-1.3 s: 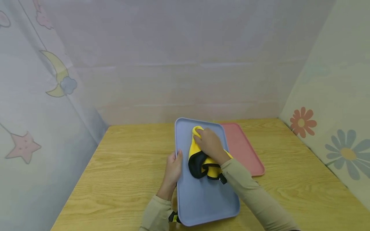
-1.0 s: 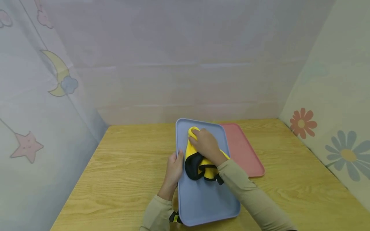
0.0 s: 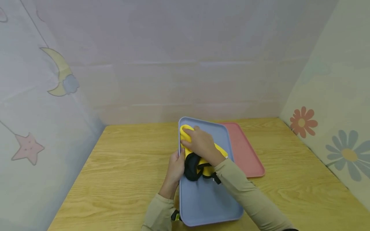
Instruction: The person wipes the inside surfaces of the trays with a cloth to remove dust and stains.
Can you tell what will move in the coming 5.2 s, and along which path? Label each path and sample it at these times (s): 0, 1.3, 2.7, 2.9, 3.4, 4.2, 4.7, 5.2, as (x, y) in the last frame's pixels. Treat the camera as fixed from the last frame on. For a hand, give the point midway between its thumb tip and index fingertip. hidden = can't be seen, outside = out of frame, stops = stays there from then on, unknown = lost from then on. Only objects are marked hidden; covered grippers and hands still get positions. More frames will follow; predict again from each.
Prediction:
blue plastic tray: (209, 169) (207, 168) (199, 169) (199, 169) (200, 168) (203, 169) (202, 169) (200, 167)
yellow cloth with black trim: (200, 155) (202, 154) (219, 155) (218, 156) (207, 157) (193, 159) (194, 158) (204, 156)
left hand: (189, 153) (187, 149) (180, 149) (180, 149) (182, 147) (182, 148) (181, 147) (177, 145)
right hand: (186, 136) (191, 135) (218, 134) (215, 133) (202, 133) (181, 139) (181, 139) (194, 136)

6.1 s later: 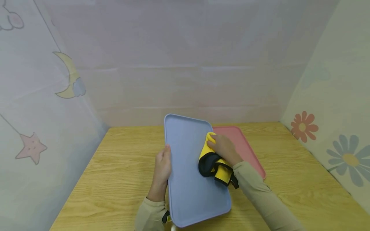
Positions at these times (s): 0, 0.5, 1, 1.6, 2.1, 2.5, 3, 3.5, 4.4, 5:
yellow cloth with black trim: (216, 160) (207, 162) (195, 165) (195, 169) (202, 167) (211, 166) (219, 167) (216, 168) (194, 174) (193, 176)
right hand: (213, 139) (201, 140) (186, 146) (181, 147) (194, 145) (205, 145) (216, 148) (211, 147) (185, 150) (179, 152)

